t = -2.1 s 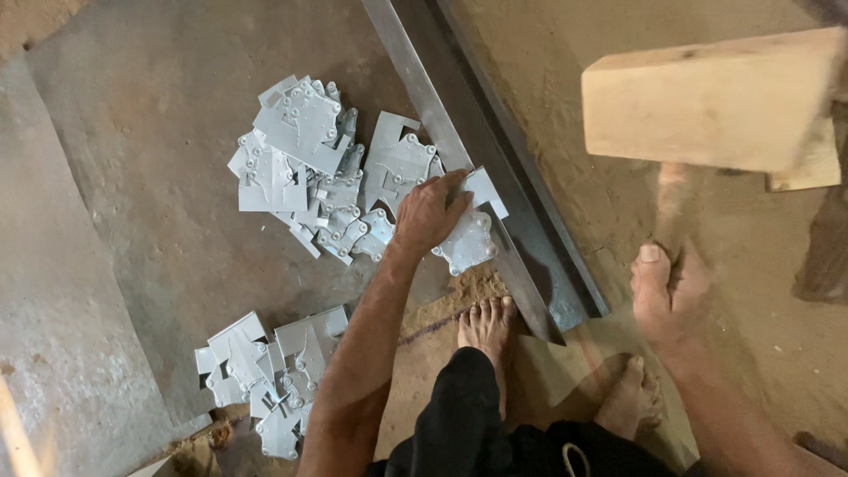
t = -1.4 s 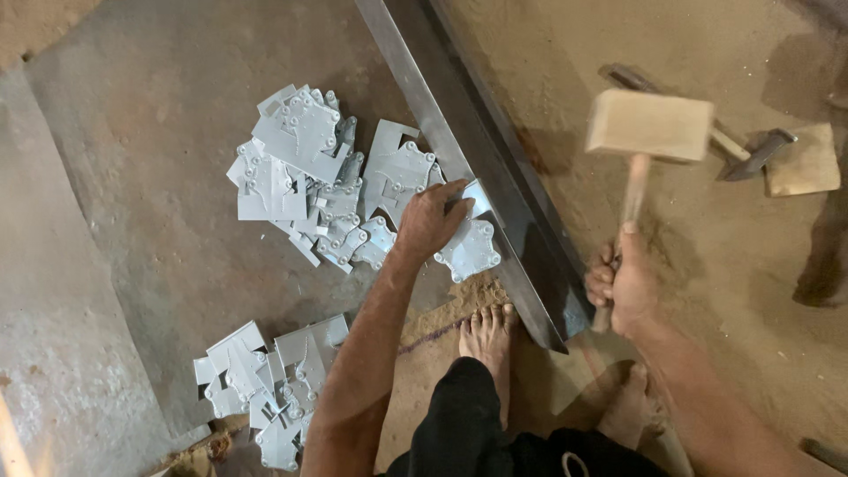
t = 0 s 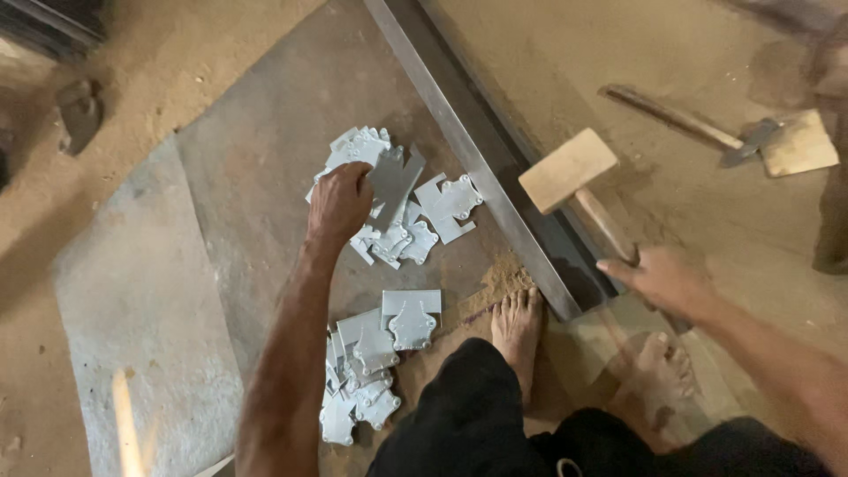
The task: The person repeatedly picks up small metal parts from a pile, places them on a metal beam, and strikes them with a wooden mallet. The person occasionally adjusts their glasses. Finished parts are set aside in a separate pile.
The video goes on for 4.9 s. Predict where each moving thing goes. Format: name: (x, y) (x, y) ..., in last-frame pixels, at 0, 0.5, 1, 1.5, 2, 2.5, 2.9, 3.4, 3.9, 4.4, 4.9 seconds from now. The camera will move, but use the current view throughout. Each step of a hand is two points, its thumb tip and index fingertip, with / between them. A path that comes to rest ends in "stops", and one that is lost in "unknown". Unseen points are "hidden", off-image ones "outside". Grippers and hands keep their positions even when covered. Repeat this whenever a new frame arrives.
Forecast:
wooden mallet: (567, 172) (588, 13) (595, 43) (613, 175) (559, 203) (659, 145) (680, 157) (622, 196) (626, 181) (638, 155) (578, 221)
notched silver metal plate: (390, 183) (447, 255) (477, 181) (476, 212) (483, 221) (486, 222) (486, 220) (494, 233) (503, 233) (509, 232) (426, 310)
left hand: (366, 179)/(371, 166) (333, 159)/(357, 120) (513, 195)/(521, 178) (504, 225)/(503, 219) (508, 231)/(507, 226) (506, 233)/(506, 228) (506, 234)/(507, 231) (485, 213)/(484, 209) (503, 220)/(497, 202) (511, 217)/(505, 202) (440, 303)/(439, 287)
right hand: (594, 265)/(632, 290) (567, 195)/(594, 186) (550, 172)/(581, 162) (639, 265)/(657, 271) (611, 273)/(638, 279) (654, 229)/(646, 264) (660, 239)/(639, 265) (643, 272)/(645, 297) (615, 255)/(627, 258) (646, 238)/(643, 266) (608, 295)/(623, 317)

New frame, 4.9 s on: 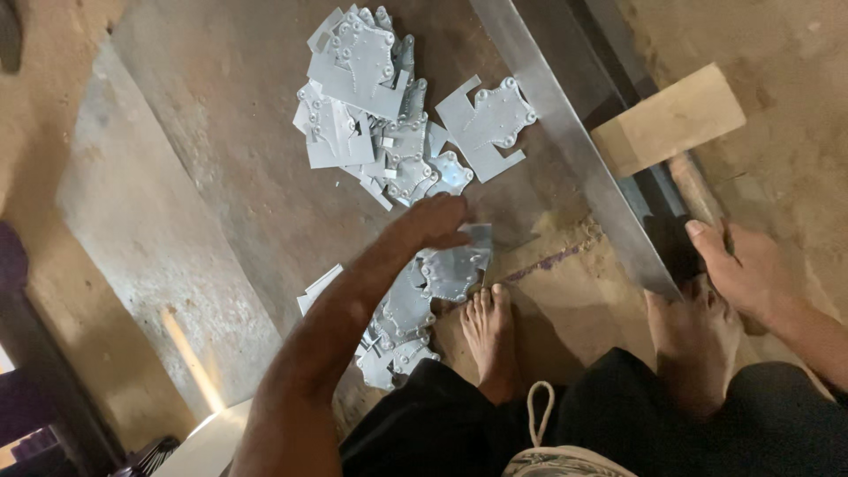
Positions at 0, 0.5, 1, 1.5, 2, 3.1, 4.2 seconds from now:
wooden mallet: (668, 122) (673, 105) (683, 98) (673, 126) (679, 136) (692, 123) outside
notched silver metal plate: (485, 126) (485, 126) (485, 126) (489, 120) (513, 124) (533, 137) (539, 138)
left hand: (472, 243)/(470, 220) (347, 312)/(357, 277) (409, 237)/(413, 226) (473, 153)/(450, 86) (468, 147)/(470, 145) (560, 156)/(560, 142) (557, 159)/(558, 146)
right hand: (697, 228)/(710, 252) (692, 212)/(692, 241) (705, 207)/(731, 242) (692, 235)/(715, 261) (676, 204)/(647, 203) (715, 251)/(716, 268) (774, 178)/(751, 224)

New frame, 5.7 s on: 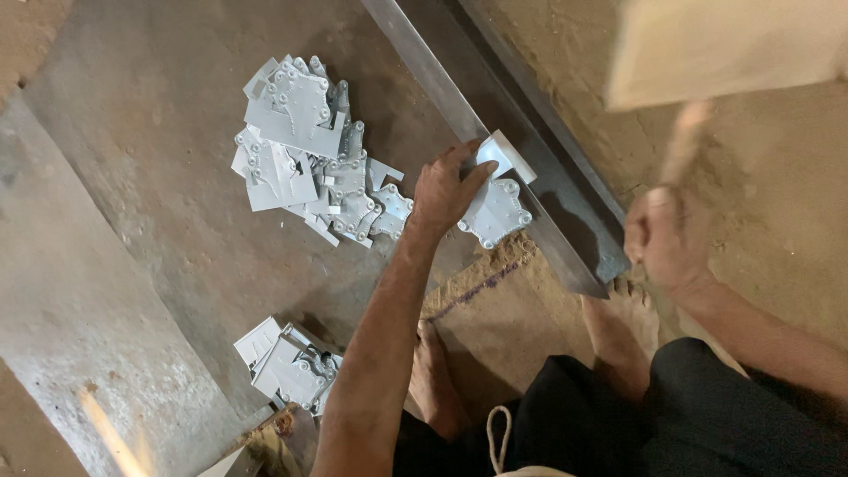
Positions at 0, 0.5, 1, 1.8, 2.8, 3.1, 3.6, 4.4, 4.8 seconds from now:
wooden mallet: (726, 50) (612, 92) (569, 145) (561, 145) (563, 146) (563, 139) (562, 142) (537, 102) (576, 93)
notched silver metal plate: (493, 193) (447, 253) (343, 322) stops
notched silver metal plate: (294, 109) (294, 109) (294, 109) (301, 132) (300, 118) (328, 156) (388, 173) (447, 163) (453, 161)
notched silver metal plate: hidden hidden hidden hidden hidden (388, 183) (405, 136) stops
left hand: (494, 166)/(480, 142) (463, 223)/(461, 197) (297, 173)/(306, 136) (310, 169)/(319, 145) (275, 125)/(261, 120) (321, 192)/(308, 192) (400, 197)/(405, 193) (468, 181)/(478, 166) (468, 182)/(479, 171)
right hand: (662, 186)/(645, 220) (640, 205)/(644, 240) (616, 232)/(624, 254) (609, 237)/(621, 266) (610, 234)/(618, 267) (609, 224)/(620, 253) (608, 232)/(620, 263) (603, 199)/(632, 212) (631, 185)/(627, 224)

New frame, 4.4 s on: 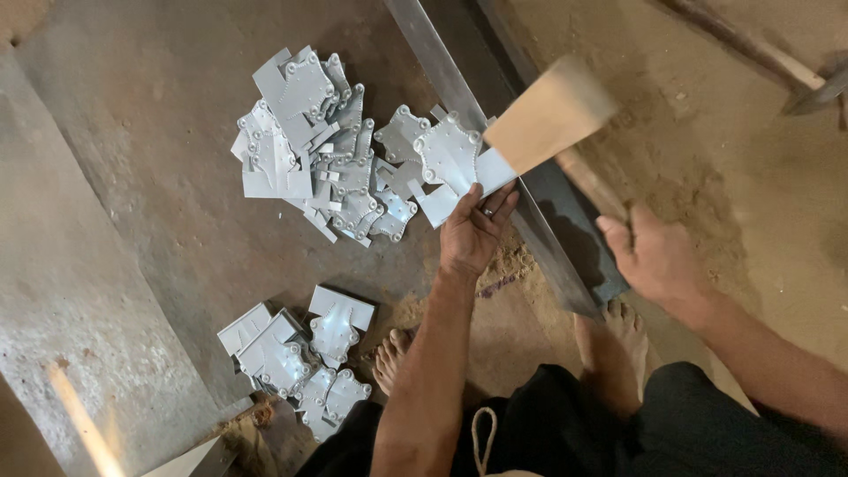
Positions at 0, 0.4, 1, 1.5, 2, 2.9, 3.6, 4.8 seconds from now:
wooden mallet: (550, 115) (589, 111) (613, 138) (695, 108) (605, 103) (577, 144) (568, 145) (626, 107)
notched silver metal plate: (457, 168) (463, 166) (497, 193) (503, 198) (509, 199) (353, 321) stops
notched silver metal plate: (405, 136) (405, 136) (405, 136) (405, 136) (405, 136) (417, 138) (378, 117) (469, 179)
left hand: (473, 187)/(484, 173) (473, 188)/(485, 178) (468, 169)/(463, 169) (497, 171)/(484, 143) (498, 172)/(484, 146) (425, 188)/(422, 142) (353, 141)/(344, 134) (472, 195)/(478, 183)
right hand: (605, 218)/(633, 233) (634, 206)/(626, 244) (634, 239)/(637, 271) (653, 223)/(647, 231) (625, 207)/(622, 247) (600, 240)/(609, 255) (595, 241)/(599, 263) (649, 241)/(666, 263)

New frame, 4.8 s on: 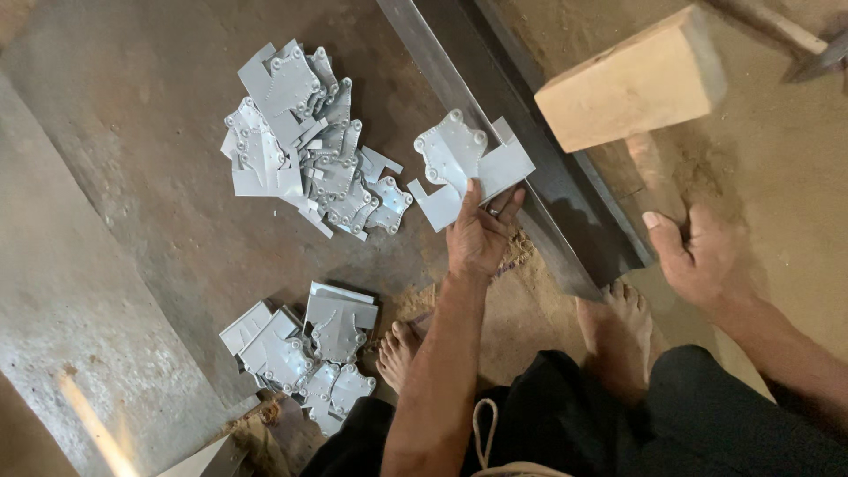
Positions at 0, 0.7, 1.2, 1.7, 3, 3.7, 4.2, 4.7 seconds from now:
wooden mallet: (628, 83) (586, 100) (664, 90) (727, 66) (571, 142) (571, 141) (746, 13) (592, 54)
notched silver metal plate: (466, 166) (466, 166) (476, 201) (501, 189) (316, 302) stops
notched silver metal plate: (281, 86) (281, 86) (281, 86) (281, 86) (281, 86) (311, 70) (566, 146) (448, 159)
left hand: (471, 183)/(477, 171) (474, 181)/(483, 173) (463, 173)/(474, 152) (491, 163)/(479, 134) (302, 174)/(285, 158) (298, 106)/(288, 92) (511, 184)/(461, 132) (476, 169)/(474, 155)
right hand: (656, 223)/(674, 244) (622, 209)/(625, 245) (656, 205)/(655, 238) (687, 203)/(684, 214) (607, 236)/(623, 270) (607, 235)/(614, 272) (612, 187)/(643, 191) (613, 211)/(645, 209)

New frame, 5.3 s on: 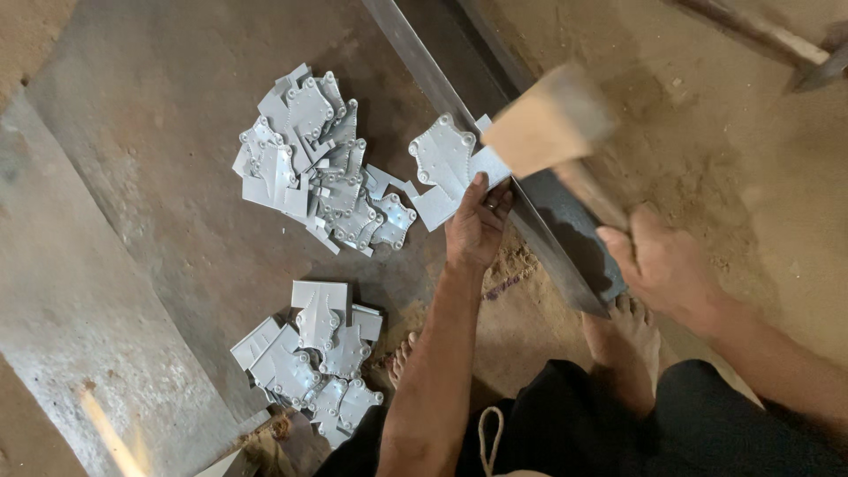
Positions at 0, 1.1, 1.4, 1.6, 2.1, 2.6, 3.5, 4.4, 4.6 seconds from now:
wooden mallet: (546, 122) (640, 90) (720, 70) (553, 102) (726, 43) (575, 116) (581, 149) (628, 24) (718, 23)
notched silver metal plate: (453, 167) (479, 194) (484, 189) (485, 191) (489, 193) (448, 239) (322, 323) stops
notched silver metal plate: hidden hidden hidden hidden hidden hidden (266, 163) (488, 148) (534, 157)
left hand: (480, 178)/(482, 169) (469, 164)/(457, 148) (480, 162)/(468, 132) (481, 161)/(468, 135) (483, 163)/(471, 141) (459, 207)/(453, 184) (311, 203)/(277, 182) (417, 139)/(424, 133) (418, 189)/(462, 161)
right hand: (618, 222)/(631, 227) (655, 208)/(655, 240) (682, 202)/(674, 218) (615, 207)/(634, 219) (661, 180)/(643, 217) (612, 219)/(627, 256) (611, 237)/(624, 273) (568, 208)/(566, 197) (601, 198)/(626, 202)

